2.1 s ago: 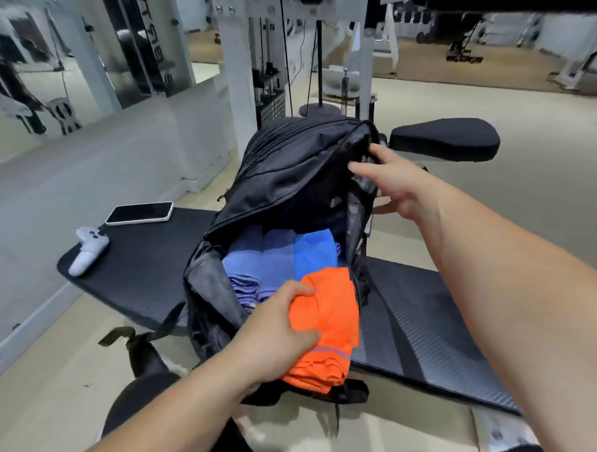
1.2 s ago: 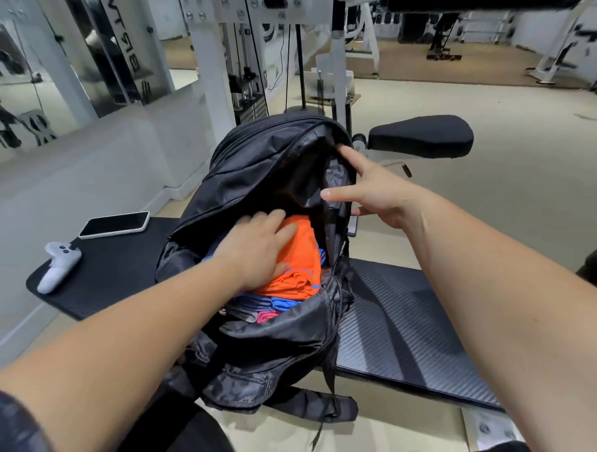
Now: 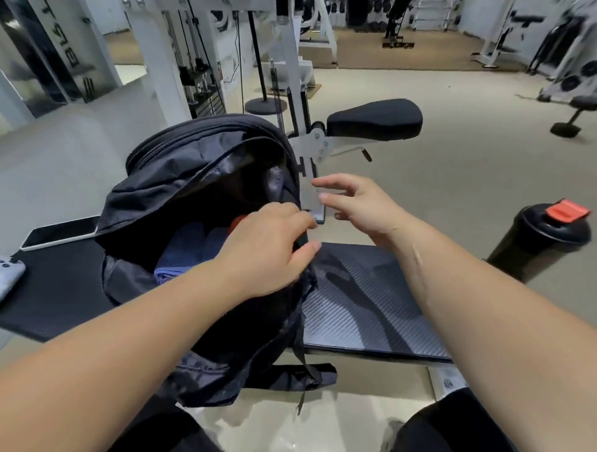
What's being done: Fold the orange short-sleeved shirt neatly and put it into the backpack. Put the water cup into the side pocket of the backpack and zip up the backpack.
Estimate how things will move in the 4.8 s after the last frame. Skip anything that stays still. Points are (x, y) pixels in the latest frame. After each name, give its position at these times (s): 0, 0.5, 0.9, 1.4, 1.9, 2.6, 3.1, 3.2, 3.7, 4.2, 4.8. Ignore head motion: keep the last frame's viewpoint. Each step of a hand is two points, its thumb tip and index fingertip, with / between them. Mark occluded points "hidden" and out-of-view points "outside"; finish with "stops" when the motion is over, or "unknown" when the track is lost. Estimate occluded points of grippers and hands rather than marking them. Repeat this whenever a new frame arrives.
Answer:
black backpack: (210, 252) (210, 252) (210, 252) (210, 252) (210, 252) (210, 252) (180, 266) (180, 266) (184, 264) (186, 271) (186, 265)
black shaker cup with orange cap: (536, 244) (536, 244) (540, 251) (519, 248) (460, 223) (321, 170) (280, 189) (279, 189) (286, 182) (291, 199) (324, 206)
left hand: (319, 242)/(311, 228) (477, 270)/(463, 228) (544, 265)/(547, 208) (533, 265)/(524, 204) (475, 240)/(469, 164) (339, 189)/(307, 107) (300, 207)/(252, 132) (300, 204)/(251, 129) (307, 180)/(241, 123) (315, 205)/(244, 163) (342, 217)/(307, 153)
right hand: (320, 195)/(312, 182) (514, 245)/(515, 240) (583, 243)/outside (551, 239)/(572, 211) (493, 211)/(526, 170) (321, 236)/(319, 229) (294, 248)/(297, 256) (301, 241)/(299, 245) (319, 234)/(317, 232) (332, 241)/(329, 240) (339, 255)/(334, 255)

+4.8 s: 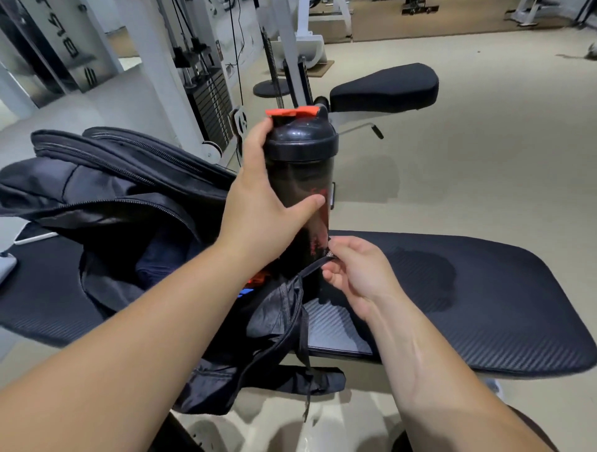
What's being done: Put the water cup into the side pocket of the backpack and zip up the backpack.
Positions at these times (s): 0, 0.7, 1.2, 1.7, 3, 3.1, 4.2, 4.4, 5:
black backpack: (173, 256) (173, 274) (181, 272) (197, 256) (207, 271) (208, 266) (213, 273) (213, 269) (225, 263)
black shaker cup with orange cap: (300, 186) (262, 191) (296, 192) (331, 179) (316, 195) (326, 192) (347, 203) (346, 202) (345, 210)
left hand: (320, 198)/(270, 119) (276, 191)/(197, 163) (314, 219)/(254, 155) (336, 204)/(306, 88) (327, 198)/(323, 134) (337, 198)/(343, 138) (364, 216)/(355, 171) (366, 211)/(355, 166) (342, 223)/(355, 183)
right hand: (328, 244)/(322, 244) (331, 230)/(328, 231) (334, 237)/(331, 234) (337, 236)/(334, 229) (344, 231)/(342, 229) (346, 231)/(344, 229) (359, 222)/(352, 219) (359, 221)/(355, 217) (362, 228)/(357, 219)

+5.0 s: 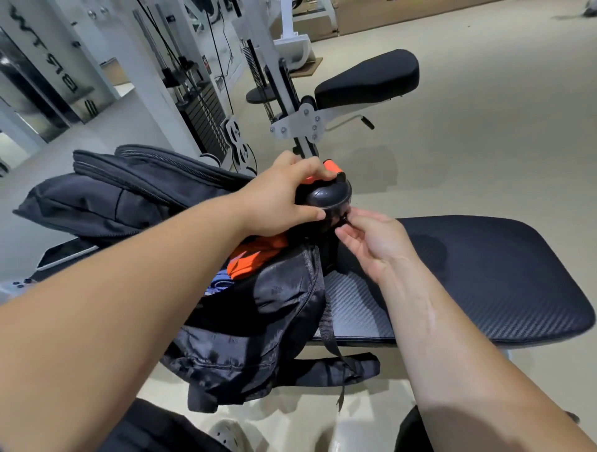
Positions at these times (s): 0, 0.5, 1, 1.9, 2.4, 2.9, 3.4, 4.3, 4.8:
black backpack: (219, 266) (221, 267) (218, 281) (246, 269) (250, 276) (249, 277) (236, 279) (253, 271) (262, 272)
black shaker cup with orange cap: (324, 203) (335, 194) (315, 177) stops
left hand: (321, 216)/(329, 177) (336, 202)/(335, 164) (173, 178)/(173, 138) (115, 266)/(122, 252) (110, 282)/(112, 288) (114, 294)/(120, 302) (81, 283)/(79, 303) (143, 270)/(147, 256) (157, 258)/(158, 253)
right hand: (346, 218)/(341, 210) (346, 224)/(347, 206) (253, 171)/(258, 137) (172, 264)/(188, 234) (83, 284)/(80, 258) (108, 286)/(111, 274) (90, 284)/(96, 269) (131, 250)/(111, 237) (155, 253)/(128, 236)

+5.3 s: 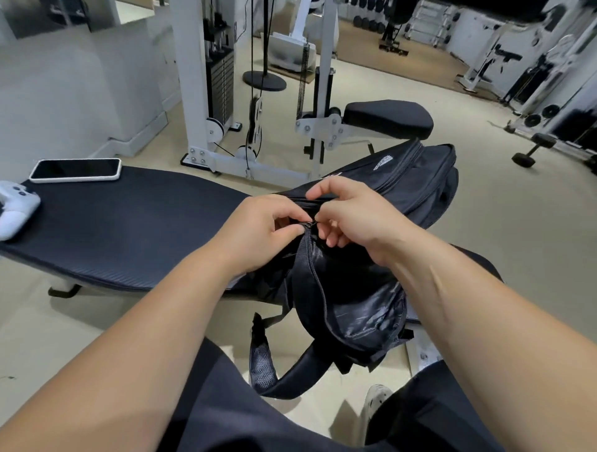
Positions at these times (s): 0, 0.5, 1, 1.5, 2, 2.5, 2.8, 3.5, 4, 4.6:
black backpack: (345, 252) (365, 237) (353, 221) (365, 221) (363, 220) (374, 222) (372, 219) (354, 226) (318, 229) (314, 238)
left hand: (298, 227)/(308, 221) (326, 200)/(335, 194) (314, 198)/(324, 181) (306, 200)/(305, 196) (379, 208)/(373, 198) (359, 198)/(347, 200) (319, 173)/(313, 171) (354, 214)/(329, 213) (390, 238)/(376, 220) (381, 223)/(369, 223)
right hand: (324, 216)/(307, 201) (356, 207)/(339, 182) (372, 205)/(356, 165) (416, 191)/(406, 149) (397, 200)/(396, 198) (425, 215)/(425, 213) (430, 209)/(433, 207) (415, 218)/(410, 220) (389, 228)/(384, 230) (401, 231)/(393, 228)

